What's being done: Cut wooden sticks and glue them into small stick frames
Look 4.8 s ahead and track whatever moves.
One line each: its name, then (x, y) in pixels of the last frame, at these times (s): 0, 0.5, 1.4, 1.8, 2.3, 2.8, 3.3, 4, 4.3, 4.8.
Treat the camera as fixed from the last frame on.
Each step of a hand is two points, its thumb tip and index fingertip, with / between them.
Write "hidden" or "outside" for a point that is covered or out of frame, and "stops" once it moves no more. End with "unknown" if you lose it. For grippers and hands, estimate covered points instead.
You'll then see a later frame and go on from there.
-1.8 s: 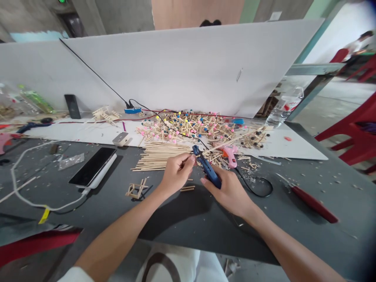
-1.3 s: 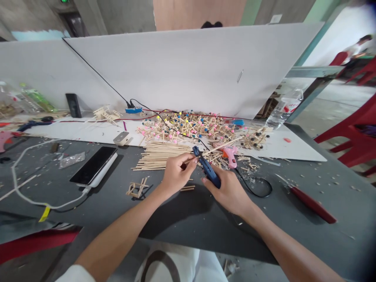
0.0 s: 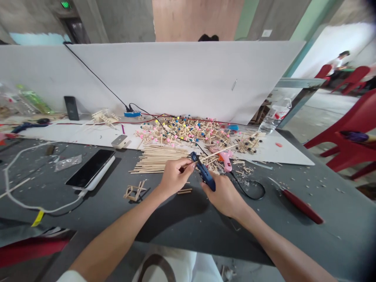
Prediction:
blue hand cutter: (204, 172) (211, 163) (232, 154) (232, 152) (234, 151) (208, 163) (224, 157) (227, 159) stops
long wooden stick: (213, 154) (223, 149) hidden hidden hidden hidden hidden (217, 160) stops
short wooden stick piece: hidden (189, 161) (190, 180) (190, 180) (190, 180) (190, 180) (189, 181) (195, 176) (198, 178) (188, 181)
left hand: (196, 165)/(193, 173) (194, 162)/(191, 171) (196, 148)/(196, 152) (202, 135)/(201, 136) (191, 150)/(195, 152) (195, 166)/(192, 172) (186, 179)/(188, 179) (202, 176)/(199, 178) (204, 177)/(202, 181) (190, 183)/(188, 181)
right hand: (204, 182)/(205, 184) (206, 174)/(209, 177) (222, 160)/(223, 165) (223, 159)/(220, 159) (224, 160)/(223, 158) (207, 171)/(206, 169) (211, 165)/(213, 169) stops

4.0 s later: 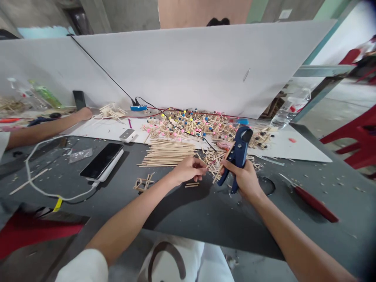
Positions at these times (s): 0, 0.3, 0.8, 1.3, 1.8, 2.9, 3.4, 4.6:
long wooden stick: (227, 155) (228, 156) (227, 156) (229, 154) (233, 154) (229, 157) (232, 154) (207, 147)
short wooden stick piece: (203, 170) (207, 172) (195, 175) hidden hidden (211, 176) (212, 174) (199, 155)
left hand: (210, 171)/(207, 172) (213, 172)/(210, 176) (197, 177)/(195, 175) (202, 171)/(204, 173) (218, 170)/(210, 175) (220, 171)/(212, 177) (220, 172)/(213, 177) (202, 157)/(202, 162)

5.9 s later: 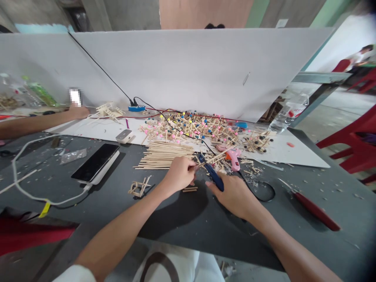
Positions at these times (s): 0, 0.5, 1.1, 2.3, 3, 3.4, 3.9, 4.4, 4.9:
long wooden stick: (214, 158) (215, 159) (215, 157) (219, 154) (220, 153) stops
left hand: (197, 168)/(195, 179) (198, 169)/(195, 177) (194, 177)/(190, 176) (204, 159)/(201, 166) (203, 161)/(203, 167) (203, 161)/(203, 166) (204, 158)/(197, 171) (205, 160)/(203, 167) (205, 161)/(203, 166)

